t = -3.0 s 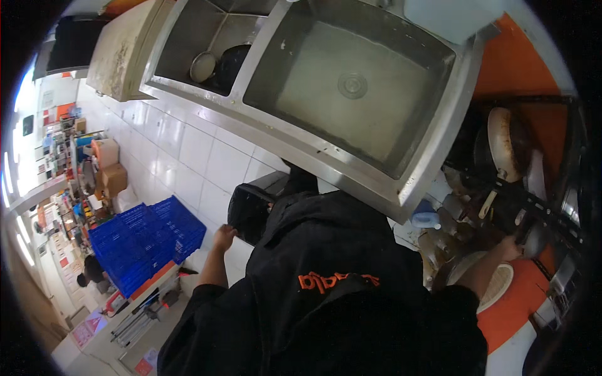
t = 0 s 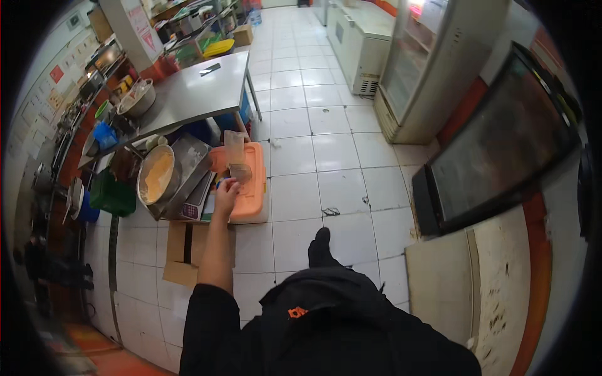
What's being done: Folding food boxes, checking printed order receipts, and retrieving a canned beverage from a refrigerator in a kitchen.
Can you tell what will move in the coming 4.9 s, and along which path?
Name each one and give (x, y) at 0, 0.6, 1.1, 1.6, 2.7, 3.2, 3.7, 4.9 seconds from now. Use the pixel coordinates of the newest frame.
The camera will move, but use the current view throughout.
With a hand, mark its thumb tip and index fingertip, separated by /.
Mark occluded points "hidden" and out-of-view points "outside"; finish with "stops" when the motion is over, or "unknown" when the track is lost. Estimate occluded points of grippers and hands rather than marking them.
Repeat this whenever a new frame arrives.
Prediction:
left hand: (235, 197)/(234, 196) (264, 198)/(260, 201) (284, 79)/(280, 80) (257, 78)/(257, 80) (213, 82)/(214, 84) (170, 90)/(170, 94) (155, 93)/(155, 97) (115, 103)/(114, 105)
right hand: (396, 317)/(398, 312) (323, 102)/(322, 100) (313, 78)/(316, 80) (284, 47)/(287, 49) (184, 47)/(183, 48) (163, 78)/(162, 80) (146, 89)/(145, 92) (139, 63)/(141, 63)

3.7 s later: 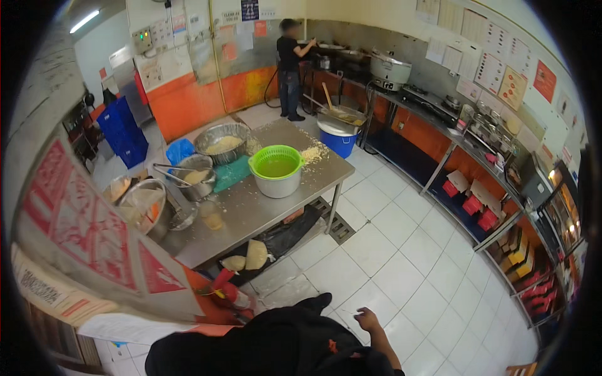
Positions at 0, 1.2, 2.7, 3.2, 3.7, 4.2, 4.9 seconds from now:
left hand: (267, 316)/(268, 310) (468, 238)/(465, 236) unknown
right hand: (353, 318)/(357, 313) (504, 319)/(503, 323) (503, 357)/(500, 358) unknown

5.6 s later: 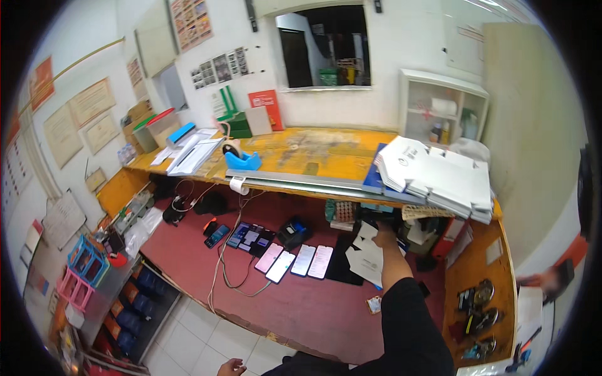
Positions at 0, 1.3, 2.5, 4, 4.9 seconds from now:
blue and orange cardboard food box, white inside: (365, 254) (297, 322) (293, 316) (274, 365) hidden
left hand: (246, 366)/(241, 360) (312, 323)/(323, 324) (292, 343)/(279, 347) (243, 360)/(256, 348) outside
right hand: (374, 234)/(377, 221) (331, 333)/(322, 317) (307, 335)/(304, 323) outside/(298, 375) unknown

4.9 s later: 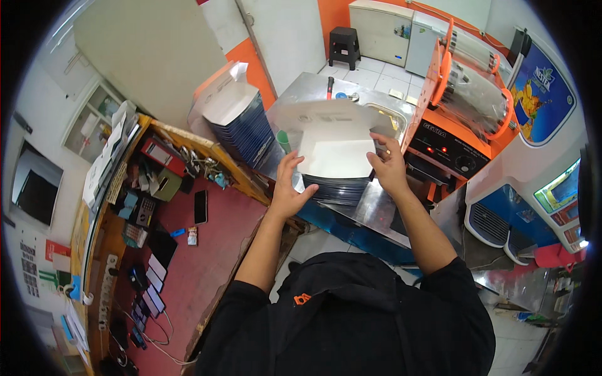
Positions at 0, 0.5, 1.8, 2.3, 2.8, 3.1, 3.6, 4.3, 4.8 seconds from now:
left hand: (316, 186)/(302, 160) (338, 188)/(336, 176) (346, 157)/(338, 155) (300, 167)/(297, 154) (301, 134)/(298, 149) (304, 138)/(298, 152) (309, 165)/(305, 162) (115, 170)/(107, 168) (112, 161)/(112, 162)
right hand: (369, 155)/(374, 134) (358, 196)/(357, 168) (368, 172)/(366, 160) (364, 143)/(365, 146) (368, 136)/(366, 143) (364, 136)/(363, 144) (357, 173)/(370, 151) (371, 200)/(381, 188) (314, 224)/(324, 212)

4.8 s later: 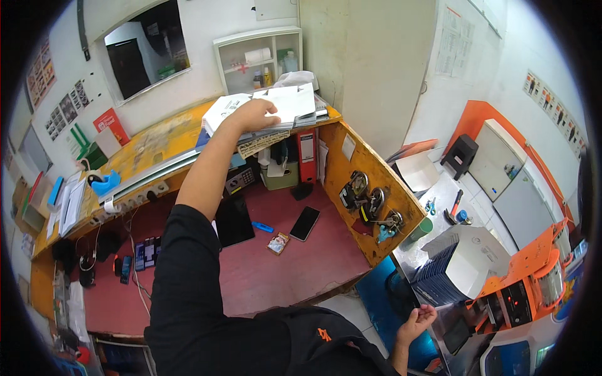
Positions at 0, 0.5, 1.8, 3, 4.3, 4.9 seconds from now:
blue and orange cardboard food box, white inside: (273, 103) (279, 105) (293, 276) (264, 246) (269, 243) (261, 254)
left hand: (278, 118)/(272, 118) (269, 114)/(266, 116) (285, 269)/(286, 280) (265, 235)/(285, 225) (301, 289)/(307, 261) (273, 252)/(285, 250)
right hand: (416, 310)/(428, 306) (396, 301)/(408, 295) (309, 279)/(318, 256) (274, 292)/(279, 268) (292, 271)/(301, 240) (298, 283)/(292, 268)

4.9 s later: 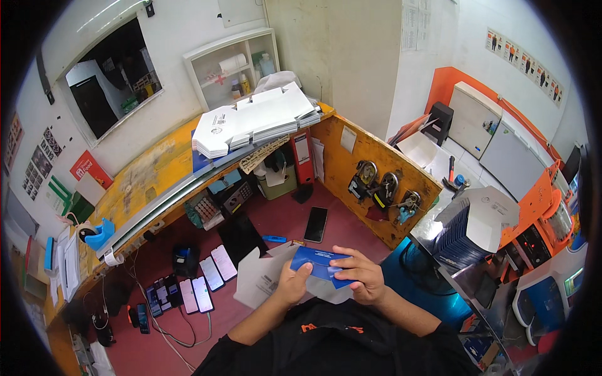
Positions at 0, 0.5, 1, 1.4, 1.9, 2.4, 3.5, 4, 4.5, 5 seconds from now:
blue and orange cardboard food box, white inside: (303, 271) (301, 273) (296, 254) (318, 278) (328, 275) (332, 259) (481, 223) (474, 225) (472, 223) (469, 223)
left hand: (309, 263)/(319, 257) (308, 263)/(320, 261) (320, 270)/(324, 265) (309, 301)/(313, 300) (320, 304)/(312, 300) (346, 290)/(334, 294) (464, 244)/(464, 220) (484, 258)/(486, 254) (484, 255)/(483, 252) (491, 240)/(488, 240)
right hand: (352, 287)/(337, 274) (347, 285)/(335, 275) (331, 281)/(327, 263) (346, 270)/(337, 262) (347, 277)/(349, 263) (357, 287)/(356, 270) (497, 233)/(502, 221) (490, 254)/(493, 243) (485, 258)/(486, 256) (491, 246)/(491, 239)

